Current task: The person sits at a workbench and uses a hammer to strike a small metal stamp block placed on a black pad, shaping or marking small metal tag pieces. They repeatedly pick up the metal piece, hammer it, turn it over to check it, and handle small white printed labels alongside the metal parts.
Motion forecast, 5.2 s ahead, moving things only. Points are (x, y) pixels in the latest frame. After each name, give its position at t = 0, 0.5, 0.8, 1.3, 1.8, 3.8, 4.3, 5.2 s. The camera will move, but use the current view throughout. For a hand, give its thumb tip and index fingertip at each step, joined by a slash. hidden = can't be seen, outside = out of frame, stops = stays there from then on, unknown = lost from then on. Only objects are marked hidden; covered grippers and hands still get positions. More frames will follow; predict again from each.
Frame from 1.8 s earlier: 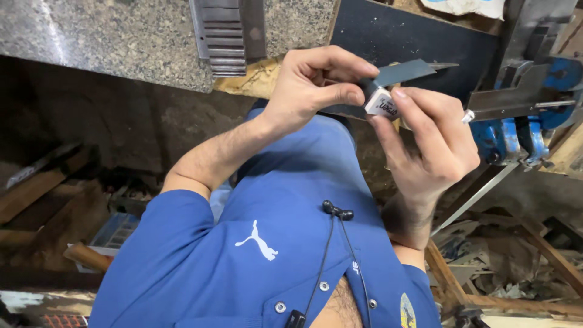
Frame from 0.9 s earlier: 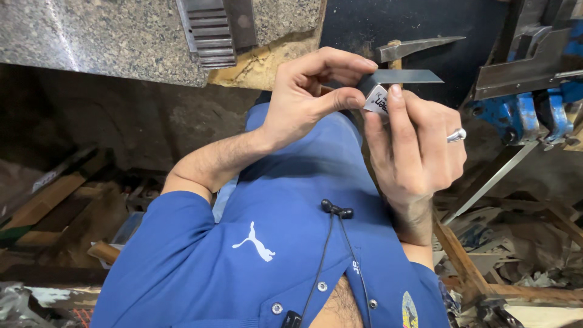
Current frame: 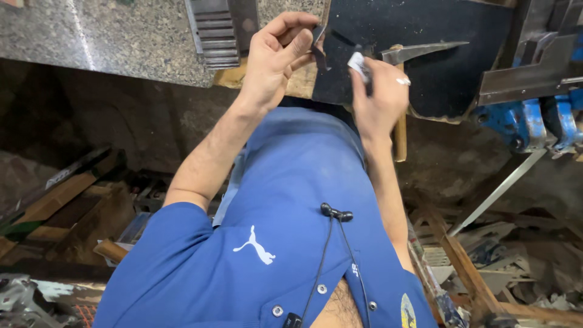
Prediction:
bent dark metal strip: (320, 41) (328, 66) (296, 94) (230, 83) (226, 73) (243, 76) (241, 77) (241, 65)
wooden-handled hammer: (399, 68) (399, 68) (399, 68) (399, 68) (422, 90) (288, 129) (294, 160) (292, 132)
left hand: (308, 36)/(316, 23) (315, 73)/(313, 40) (312, 129)/(291, 70) (224, 114)/(221, 104) (228, 92)/(223, 87) (253, 98)/(238, 52) (254, 98)/(236, 54) (252, 99)/(236, 57)
right hand: (354, 70)/(367, 58) (334, 78)/(330, 83) (299, 93)/(303, 110) (255, 84)/(250, 105) (404, 121)/(422, 111) (266, 173)/(284, 165) (265, 176)/(279, 175) (271, 173)/(288, 166)

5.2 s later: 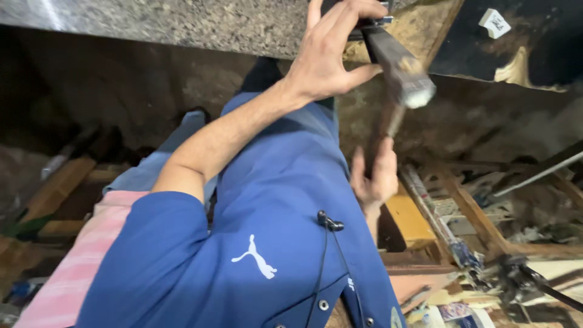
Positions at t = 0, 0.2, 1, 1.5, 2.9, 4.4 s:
bent dark metal strip: (373, 29) (373, 42) (377, 26) (457, 24) outside outside
small white printed block: (495, 24) (495, 24) (495, 24) (495, 24) outside outside
wooden-handled hammer: (395, 105) (418, 129) (468, 126) (579, 47) outside outside
left hand: (374, 70)/(376, 19) (378, 68)/(376, 16) (367, 45)/(366, 2) (446, 16)/outside (562, 56)/(562, 40) outside
right hand: (360, 151)/(388, 143) (367, 151)/(398, 147) (415, 152)/(454, 155) (524, 87)/(570, 70) (555, 72)/outside (502, 9)/outside

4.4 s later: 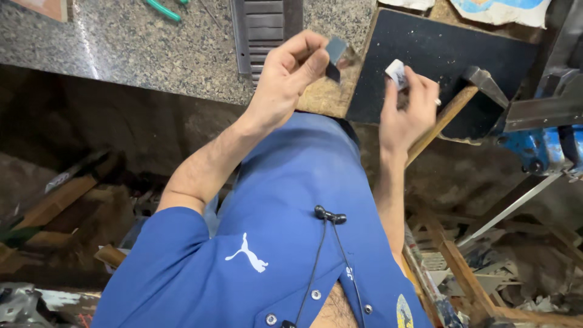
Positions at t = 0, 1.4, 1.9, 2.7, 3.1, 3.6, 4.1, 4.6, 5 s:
bent dark metal strip: (335, 56) (267, 86) (277, 91) (283, 96) stops
wooden-handled hammer: (455, 107) (458, 102) (366, 154) (326, 162) (325, 179) (314, 147) (321, 155) (324, 185) (319, 160)
left hand: (324, 55)/(336, 56) (266, 73)/(266, 60) (281, 81)/(284, 71) (287, 83)/(294, 73) (290, 85)/(296, 76) (292, 83)/(298, 73) (291, 84)/(297, 74) (293, 83)/(298, 73) (296, 85)/(304, 75)
right hand: (392, 80)/(409, 71) (416, 122)/(458, 114) (332, 199)/(360, 191) (299, 197)/(322, 190) (294, 205)/(315, 201) (299, 198)/(317, 192) (301, 200)/(320, 194) (297, 201)/(315, 198) (303, 198)/(322, 193)

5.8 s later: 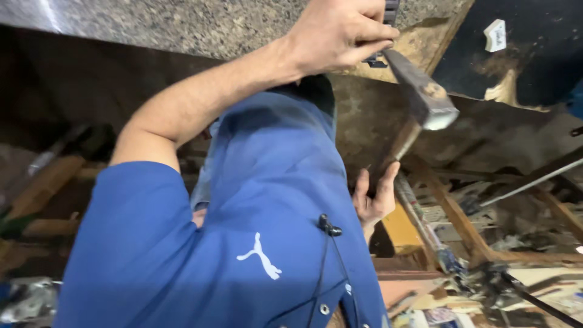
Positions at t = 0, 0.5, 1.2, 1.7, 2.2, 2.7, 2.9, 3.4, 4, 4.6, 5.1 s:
bent dark metal strip: (373, 59) (391, 68) (502, 47) (516, 1) (569, 35) (553, 83) (539, 95) (535, 102) (538, 119) (514, 87) (524, 87)
small white printed block: (496, 36) (496, 36) (496, 36) (550, 28) outside (582, 107) (572, 123) (570, 123) (537, 136) (534, 111) (547, 113)
wooden-handled hammer: (410, 128) (529, 72) outside stops
left hand: (384, 47)/(392, 36) (412, 43)/(415, 30) (494, 61)/(525, 23) (504, 26)/outside (532, 58)/outside (521, 93)/(558, 70) (509, 94)/(538, 85) (507, 119)/(536, 87) (500, 130)/(524, 102) (490, 95)/(485, 85) (498, 99)/(489, 88)
right hand: (371, 171)/(402, 164) (488, 111)/(529, 100) (489, 61)/(501, 50) (546, 34)/(569, 12) (556, 70)/outside (536, 105)/outside (530, 120)/outside (528, 120)/outside (506, 136)/(539, 136) (499, 117)/(544, 116) (514, 112)/(555, 115)

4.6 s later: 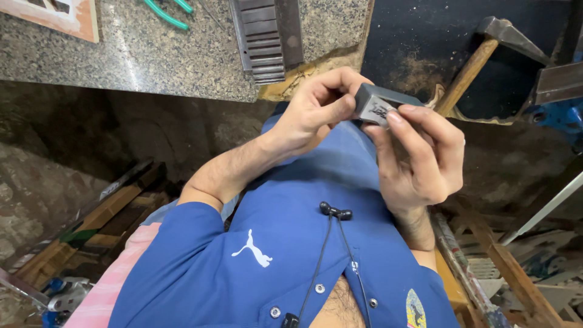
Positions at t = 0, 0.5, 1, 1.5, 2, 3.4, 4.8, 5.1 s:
bent dark metal strip: (377, 95) (387, 94) (354, 49) (370, 70) (369, 78) (278, 51) (286, 55) (289, 56)
small white printed block: (377, 111) (383, 111) (413, 80) (416, 70) (419, 63) stops
wooden-handled hammer: (471, 68) (471, 68) (471, 68) (471, 68) (471, 68) (437, 126) (357, 134) (343, 132)
left hand: (347, 102)/(360, 96) (356, 105)/(365, 99) (346, 57)/(353, 57) (352, 79)/(353, 75) (361, 94)/(352, 66) (287, 35)/(285, 26) (291, 36)/(288, 31) (294, 39)/(292, 34)
right hand: (371, 122)/(394, 116) (382, 117)/(397, 114) (403, 95)/(431, 82) (387, 81)/(409, 57) (382, 85)/(383, 60) (369, 172)/(389, 162) (310, 189)/(335, 175) (313, 187)/(332, 173)

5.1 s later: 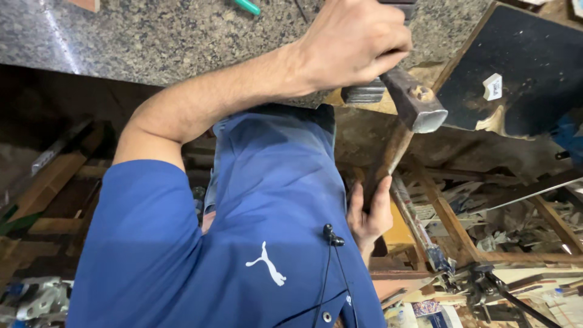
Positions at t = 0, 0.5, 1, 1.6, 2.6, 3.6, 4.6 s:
bent dark metal strip: (384, 72) (384, 71) (385, 68) (390, 68) (395, 81) (497, 105) (574, 157)
small white printed block: (493, 87) (493, 87) (493, 87) (493, 87) (493, 87) (493, 87) (565, 181)
wooden-handled hammer: (399, 141) (421, 164) (424, 166) (431, 167) (504, 108) outside outside
left hand: (394, 53)/(394, 48) (397, 51)/(395, 45) (402, 49)/(399, 44) (400, 54)/(398, 46) (408, 60)/(408, 53) (508, 132)/(545, 120) (515, 154)/outside
right hand: (360, 191)/(389, 184) (365, 196)/(396, 192) (364, 197)/(397, 192) (372, 193)/(405, 189) (466, 157)/(499, 150) (488, 97)/(512, 85) (540, 166)/outside

